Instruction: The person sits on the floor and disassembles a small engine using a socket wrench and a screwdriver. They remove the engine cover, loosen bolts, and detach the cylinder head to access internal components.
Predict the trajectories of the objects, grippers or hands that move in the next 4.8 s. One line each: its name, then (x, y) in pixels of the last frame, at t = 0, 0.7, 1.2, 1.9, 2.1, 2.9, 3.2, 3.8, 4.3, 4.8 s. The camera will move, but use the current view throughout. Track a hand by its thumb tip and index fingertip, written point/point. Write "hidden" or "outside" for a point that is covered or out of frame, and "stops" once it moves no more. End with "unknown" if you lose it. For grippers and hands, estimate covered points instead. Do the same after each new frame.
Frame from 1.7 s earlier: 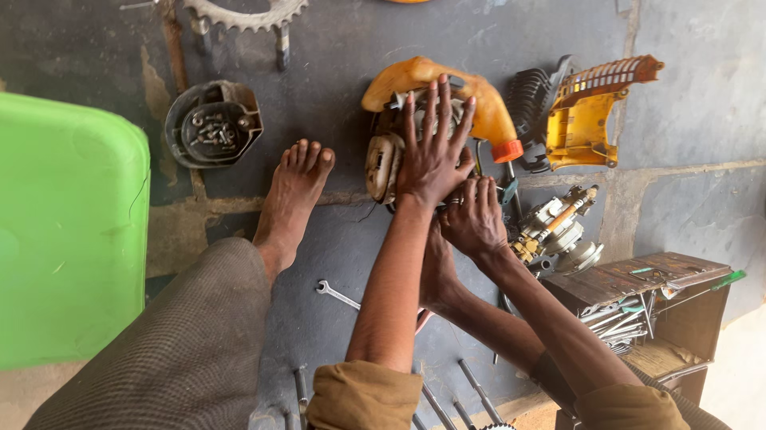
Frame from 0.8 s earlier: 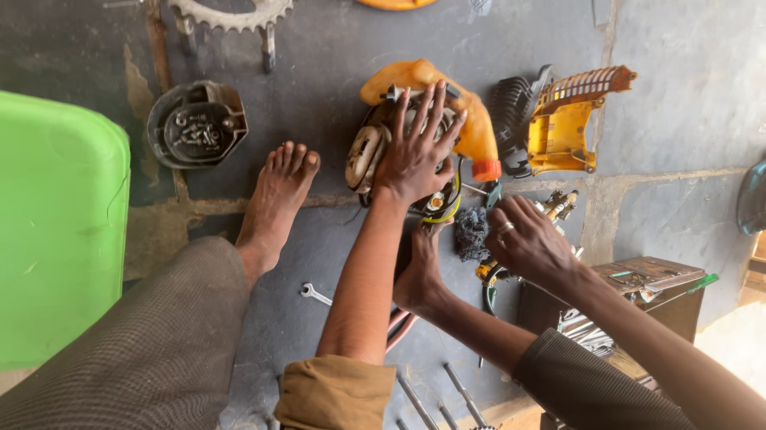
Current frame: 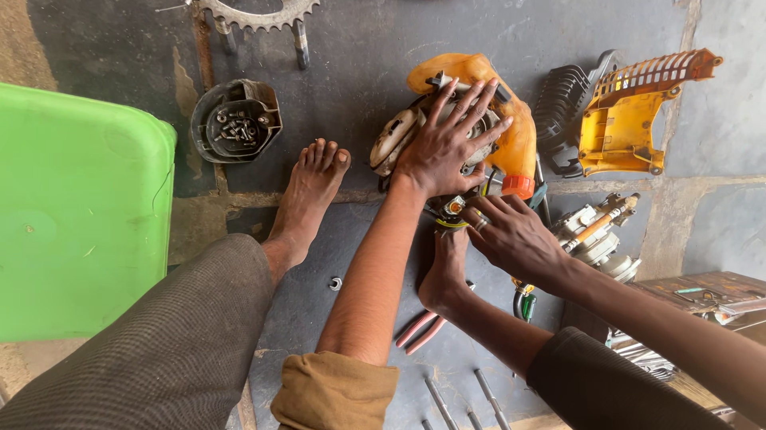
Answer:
small metal engine: (433, 146) (433, 149) (431, 151) (416, 154) (420, 148) (418, 152) (418, 151) (413, 151) (413, 146) (408, 147)
yellow fuel tank with orange cap: (493, 96) (494, 100) (495, 101) (512, 91) (510, 90) (512, 83) (507, 76) (506, 74) (501, 84) (505, 93)
left hand: (482, 166)/(510, 119) (488, 173)/(515, 124) (489, 176)/(520, 123) (458, 191)/(493, 151) (455, 174)/(499, 131) (447, 175)/(490, 133) (446, 177)/(488, 134) (434, 180)/(480, 143) (394, 178)/(457, 175) (395, 188)/(456, 180)
right hand: (471, 236)/(464, 209) (446, 221)/(448, 213) (462, 216)/(457, 218) (482, 194)/(478, 184) (491, 181)/(488, 176) (537, 135)/(534, 129) (558, 125)/(549, 119) (550, 126)/(525, 93) (502, 156)/(500, 143) (435, 239)/(413, 202)

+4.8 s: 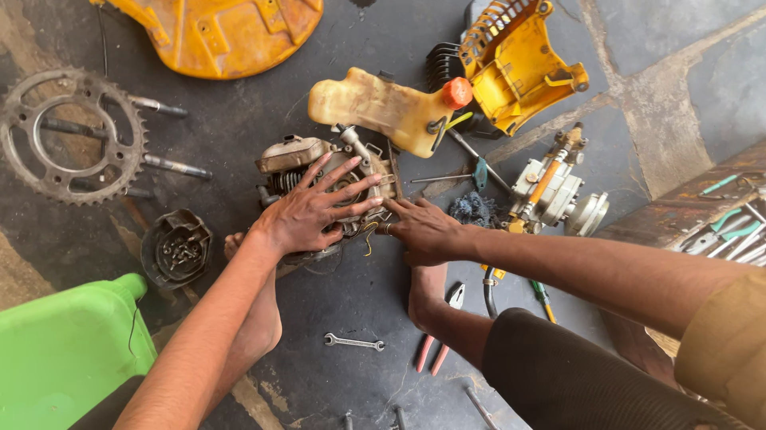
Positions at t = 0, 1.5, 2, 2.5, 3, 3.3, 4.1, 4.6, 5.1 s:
small metal engine: (329, 193) (336, 192) (342, 195) (349, 194) (350, 196) (348, 196) (334, 197) (354, 252) (368, 241)
left hand: (343, 231)/(384, 202) (295, 229)/(339, 185) (282, 225)/(274, 143) (316, 212)/(295, 160) (320, 214)/(306, 206) (322, 217)/(315, 229) (293, 248)/(294, 244) (326, 248)/(297, 263) (357, 210)/(317, 210)
right hand: (410, 255)/(374, 231) (429, 247)/(418, 241) (391, 152)/(394, 146) (369, 154)/(391, 135) (368, 143)/(387, 128) (367, 140)/(384, 128) (384, 150)/(396, 157) (410, 220)/(415, 243) (423, 214)/(426, 221)

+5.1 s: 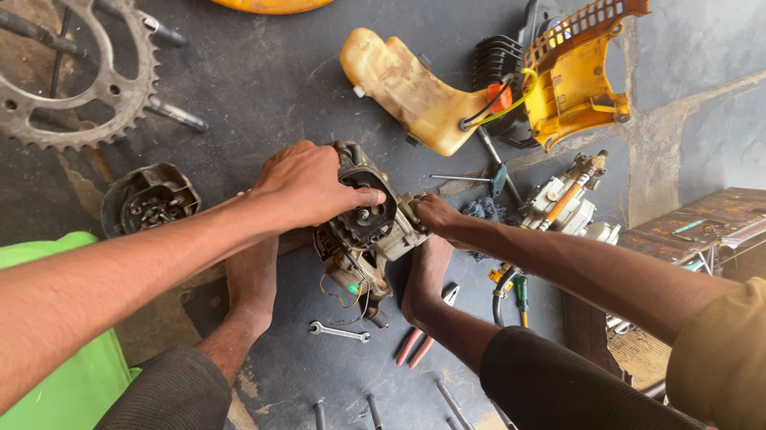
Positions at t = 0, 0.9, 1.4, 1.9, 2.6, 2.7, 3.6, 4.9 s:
small metal engine: (365, 227) (357, 221) (353, 221) (288, 177) (255, 175) (252, 176) (350, 197) (366, 213)
T-handle socket wrench: hidden hidden hidden hidden hidden hidden outside (485, 251)
left hand: (381, 201)/(330, 190) (334, 199)/(305, 163) (327, 217)/(298, 147) (277, 186)/(262, 135) (238, 185)/(222, 136) (236, 187)/(221, 137) (330, 184)/(324, 99) (412, 184)/(357, 128)
right hand: (415, 204)/(415, 210) (436, 200)/(434, 196) (465, 195)/(458, 175) (759, 306)/(750, 295) (601, 303)/(603, 309) (616, 301)/(605, 306) (496, 221)/(486, 219) (589, 197)/(539, 246)

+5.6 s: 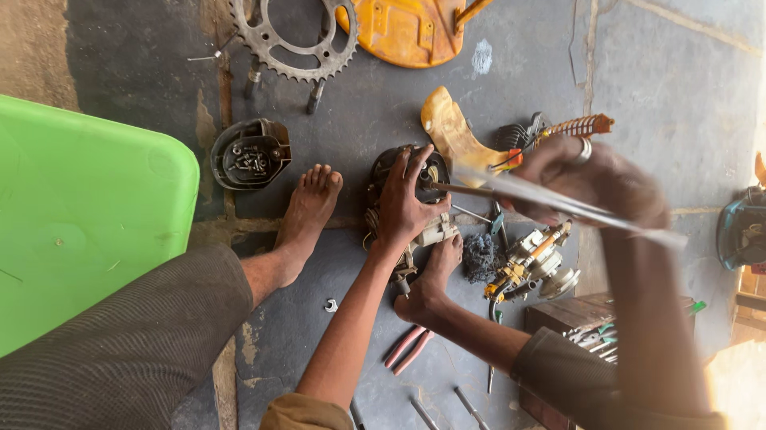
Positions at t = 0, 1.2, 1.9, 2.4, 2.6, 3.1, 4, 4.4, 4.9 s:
T-handle socket wrench: (545, 197) (545, 184) (569, 202) (553, 185) (530, 196) (558, 186) (575, 182) (541, 195) (569, 180)
right hand: (624, 211)/(534, 189) (509, 125)/(539, 168) (622, 95)/(604, 123) (504, 169)/(503, 127) (613, 178)/(526, 182) (524, 206)/(527, 144) (527, 180)/(570, 124) (603, 152)/(544, 168) (548, 190)/(531, 148)

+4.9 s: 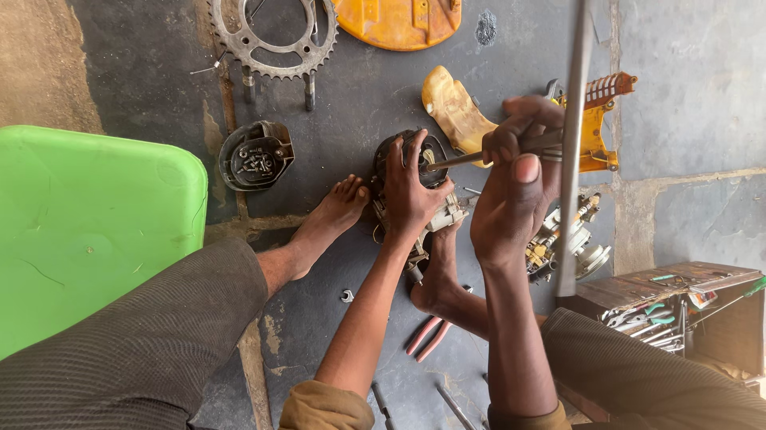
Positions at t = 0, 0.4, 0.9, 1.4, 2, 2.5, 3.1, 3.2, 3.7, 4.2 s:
T-handle socket wrench: (551, 148) (524, 165) (548, 140) (559, 129) (543, 124) (530, 125) (510, 99) (497, 104) (486, 137) (514, 115)
right hand: (523, 161)/(513, 118) (566, 131)/(538, 92) (601, 153)/(543, 163) (635, 135)/(563, 147) (617, 127)/(548, 142) (581, 114)/(538, 137) (551, 59)/(551, 73) (495, 55)/(504, 37) (446, 74)/(433, 21) (525, 82)/(487, 124)

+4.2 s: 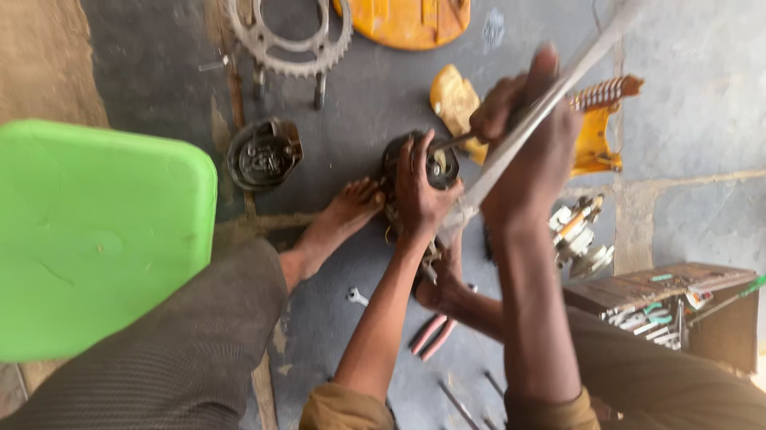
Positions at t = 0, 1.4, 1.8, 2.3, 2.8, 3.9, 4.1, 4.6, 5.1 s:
T-handle socket wrench: (533, 117) (524, 138) (548, 120) (541, 124) (532, 116) (571, 130) (592, 137) (625, 145) (635, 158)
left hand: (458, 179)/(429, 130) (454, 179)/(426, 132) (452, 177)/(425, 131) (453, 178)/(425, 131) (452, 175)/(422, 130) (423, 163)/(415, 140) (420, 154)/(417, 140) (398, 132)/(399, 126) (425, 164)/(409, 162)
right hand: (546, 84)/(504, 126) (565, 101)/(520, 87) (570, 132)/(541, 116) (567, 71)/(510, 140) (515, 134)/(501, 94) (620, 108)/(554, 134) (646, 123)/(605, 110) (681, 135)/(628, 136) (700, 141)/(625, 154)

